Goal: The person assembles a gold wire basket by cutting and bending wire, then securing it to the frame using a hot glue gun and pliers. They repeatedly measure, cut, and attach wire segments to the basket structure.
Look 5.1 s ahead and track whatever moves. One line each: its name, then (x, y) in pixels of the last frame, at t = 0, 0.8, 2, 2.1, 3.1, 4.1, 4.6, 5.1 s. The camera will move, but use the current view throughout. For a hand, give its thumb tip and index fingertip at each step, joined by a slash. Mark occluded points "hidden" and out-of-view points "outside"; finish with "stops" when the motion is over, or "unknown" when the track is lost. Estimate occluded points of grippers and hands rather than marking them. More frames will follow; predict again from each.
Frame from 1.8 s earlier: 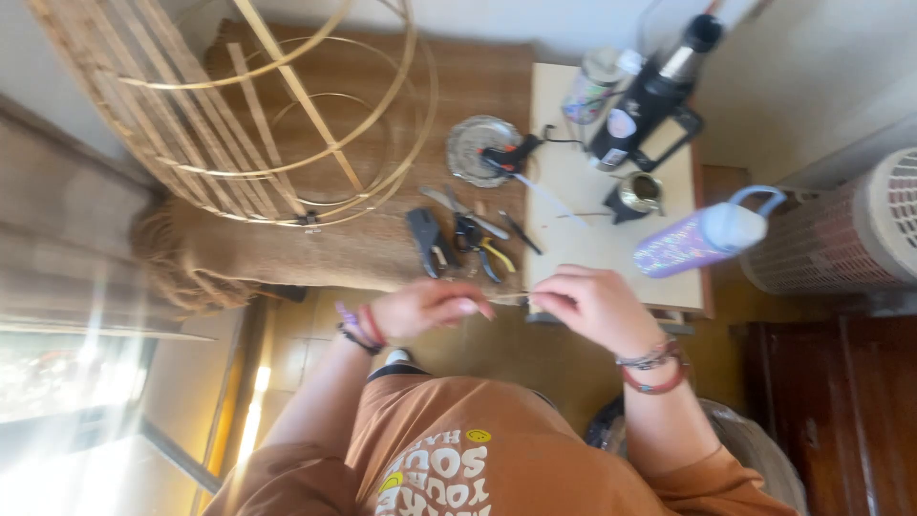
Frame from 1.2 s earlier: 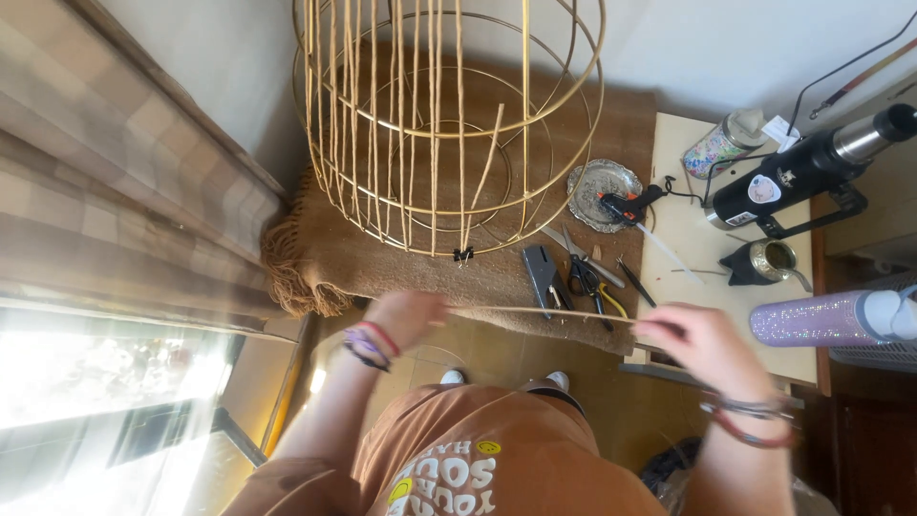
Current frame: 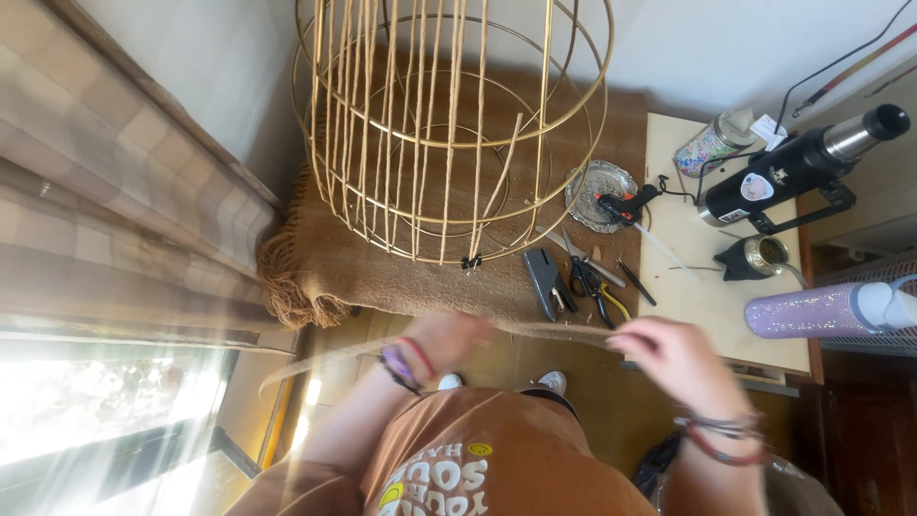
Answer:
long tan paper cord: (545, 330) (532, 314) (548, 334) (537, 312) (559, 355) (547, 292) (526, 303) (528, 282)
left hand: (474, 340)/(479, 335) (431, 317)/(437, 318) (458, 357)/(490, 320) (400, 315)/(405, 320) (567, 370)/(572, 343) (469, 301)/(473, 294) (480, 310)/(488, 289) (415, 294)/(419, 299)
right hand: (617, 350)/(611, 345) (650, 350)/(646, 342) (639, 362)/(635, 356) (678, 360)/(673, 356) (569, 356)/(563, 358) (629, 319)/(628, 318) (585, 358)/(577, 359) (630, 319)/(626, 315)

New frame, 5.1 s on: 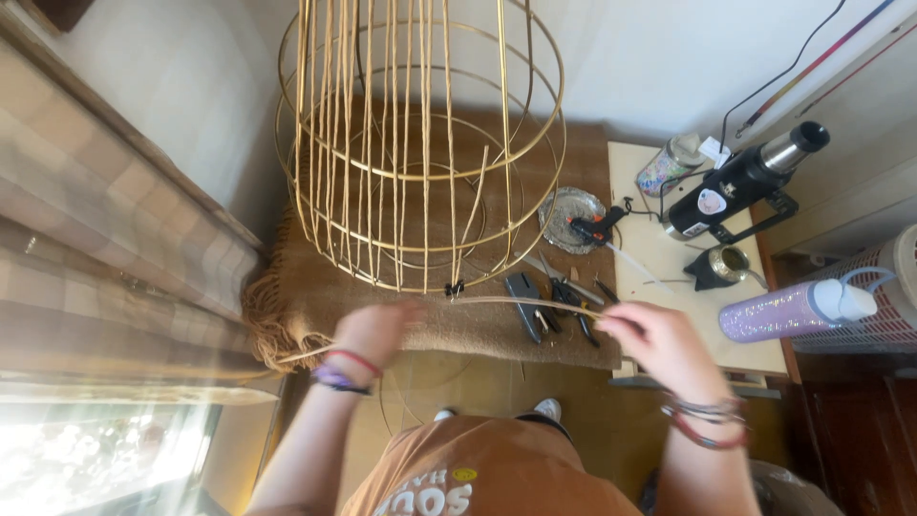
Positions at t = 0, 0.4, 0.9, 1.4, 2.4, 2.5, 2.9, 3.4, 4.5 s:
long tan paper cord: (509, 300) (530, 340) (530, 331) (536, 332) (523, 325) (523, 318) (504, 304) (531, 326) (544, 299)
black-handled scissors: (560, 288) (560, 288) (560, 288) (560, 288) (560, 288) (560, 288) (560, 288) (552, 287) (570, 330)
left hand: (402, 321)/(405, 326) (495, 350)/(485, 349) (433, 341)/(468, 320) (443, 344)/(443, 349) (402, 351)/(400, 361) (391, 359)/(388, 363) (576, 363)/(575, 332) (517, 335)/(518, 335) (536, 314)/(535, 297)
right hand: (605, 325)/(601, 323) (580, 346)/(574, 345) (619, 360)/(610, 353) (620, 349)/(621, 352) (635, 355)/(636, 363) (643, 349)/(643, 364) (576, 346)/(586, 359) (560, 302)/(564, 292) (553, 350)/(560, 336)

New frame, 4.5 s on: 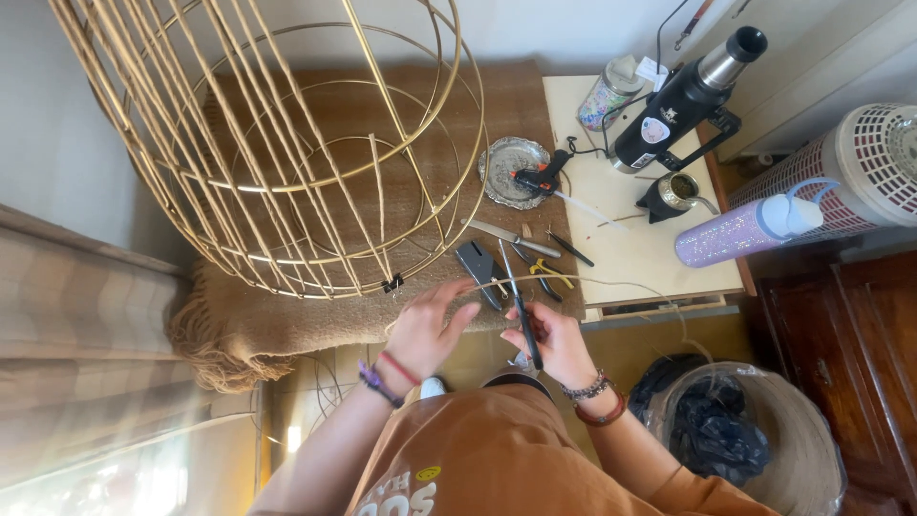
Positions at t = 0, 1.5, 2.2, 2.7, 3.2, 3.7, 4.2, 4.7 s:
long tan paper cord: (484, 285) (505, 265) (514, 207) (508, 213) (454, 244) (469, 234) (484, 220) (504, 211)
black-handled scissors: (520, 308) (519, 272) (504, 276) stops
yellow and black pliers: (543, 272) (543, 272) (538, 260) (544, 218) (502, 252) (511, 250) (522, 243) (537, 234)
left hand: (478, 305)/(475, 284) (494, 283)/(506, 290) (515, 217)/(534, 222) (506, 222)/(526, 227) (477, 243)/(480, 267) (473, 249)/(486, 254) (488, 240)/(506, 235) (509, 223)/(521, 227)
right hand: (503, 336)/(510, 318) (527, 291)/(534, 273) (553, 280)/(558, 268) (574, 226)/(542, 201) (524, 259)/(512, 241) (533, 257)/(523, 241) (550, 253)/(539, 239) (555, 248)/(540, 223)

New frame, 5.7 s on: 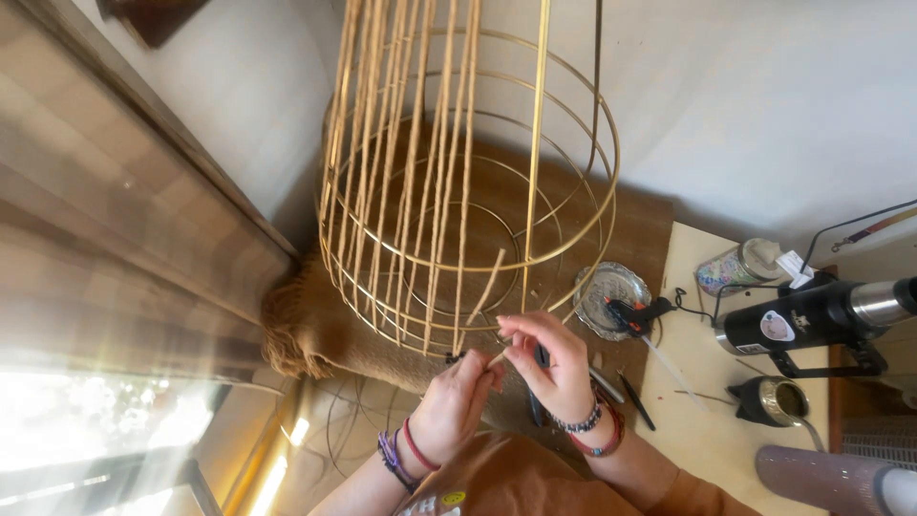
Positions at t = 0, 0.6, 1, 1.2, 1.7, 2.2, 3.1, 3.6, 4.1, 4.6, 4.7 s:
long tan paper cord: (497, 358) (415, 304) (377, 74) outside outside outside (479, 210) (491, 227) (471, 241) (464, 245) (464, 246)
woven tan cord with short tail: (486, 291) hidden hidden hidden hidden hidden hidden hidden (529, 318) (485, 317) (486, 328)
left hand: (488, 372)/(495, 379) (417, 313)/(420, 305) outside outside outside outside (469, 245)/(484, 250) (473, 267)/(484, 269) (473, 315)/(486, 294) (462, 317)/(483, 303) (477, 327)/(486, 315)
right hand: (507, 346)/(501, 323) (469, 319)/(466, 313) (532, 229)/(517, 215) (537, 209)/(521, 202) (512, 72)/(514, 59) (500, 135)/(515, 113) (490, 307)/(492, 282) (485, 286)/(478, 289) (490, 323)/(482, 328) (515, 291)/(501, 312) (501, 309)/(489, 322)

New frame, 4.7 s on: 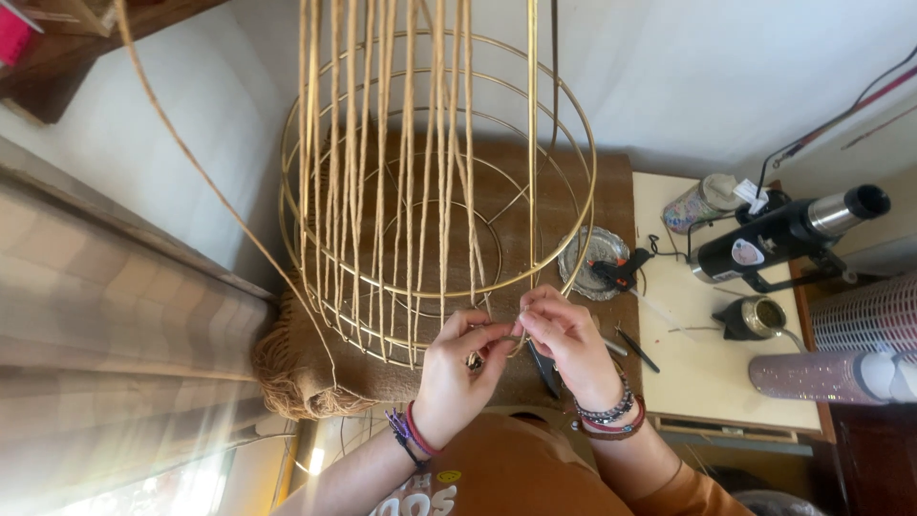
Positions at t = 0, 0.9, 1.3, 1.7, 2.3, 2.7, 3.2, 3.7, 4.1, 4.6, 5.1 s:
long tan paper cord: (481, 272) (538, 237) stops
black and orange hot glue gun: (618, 272) (614, 273) (604, 275) (599, 292) (637, 330) (627, 326) (626, 327) (630, 323) (632, 325) (633, 322) (641, 299)
woven tan cord with short tail: (512, 338) (574, 303) (579, 303) (575, 297) (564, 315) stops
left hand: (506, 342)/(512, 327) (572, 314)/(563, 311) (575, 314)/(568, 310) (574, 311)/(569, 307) (559, 320)/(557, 321) (558, 320)/(557, 321) (557, 320)/(555, 320) (556, 318)/(556, 319) (560, 320)/(554, 324) stops
right hand: (524, 318)/(514, 332) (639, 269)/(626, 251) (630, 268)/(610, 261) (604, 302)/(606, 298) (640, 351)/(641, 329) (636, 344)/(636, 331) (634, 343)/(631, 333) (635, 340)/(635, 329) (637, 344)/(643, 333) (636, 341)/(644, 330) (641, 317)/(639, 305)

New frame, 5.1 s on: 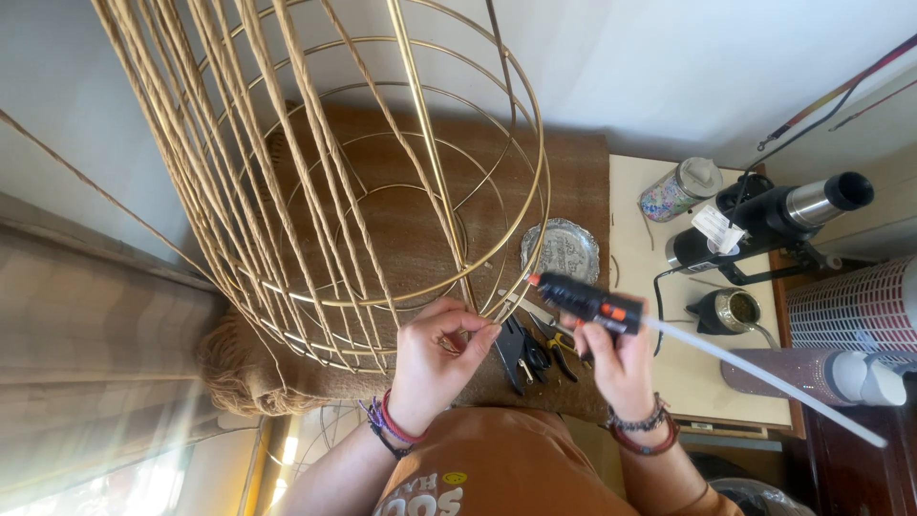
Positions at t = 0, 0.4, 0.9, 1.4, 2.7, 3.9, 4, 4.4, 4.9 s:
long tan paper cord: (444, 229) (444, 229) (444, 229) (425, 323) (408, 338) (410, 328) (412, 326) (412, 328) (418, 334)
black and orange hot glue gun: (589, 302) (581, 260) (569, 269) stops
woven tan cord with short tail: (502, 315) (492, 314) (471, 337) (414, 359) (431, 355) (433, 342) stops
left hand: (497, 329)/(492, 334) (488, 328)/(483, 332) (467, 353)/(464, 352) (416, 373)/(417, 354) (435, 368)/(430, 344) (438, 349)/(436, 344) stops
right hand: (590, 322)/(589, 308) (577, 256)/(568, 263) (477, 317)/(457, 323) (438, 323)/(432, 317) (427, 331)/(424, 316) (424, 331)/(423, 317) (424, 334)/(423, 319) (422, 333)/(421, 317) (446, 329)/(437, 309)

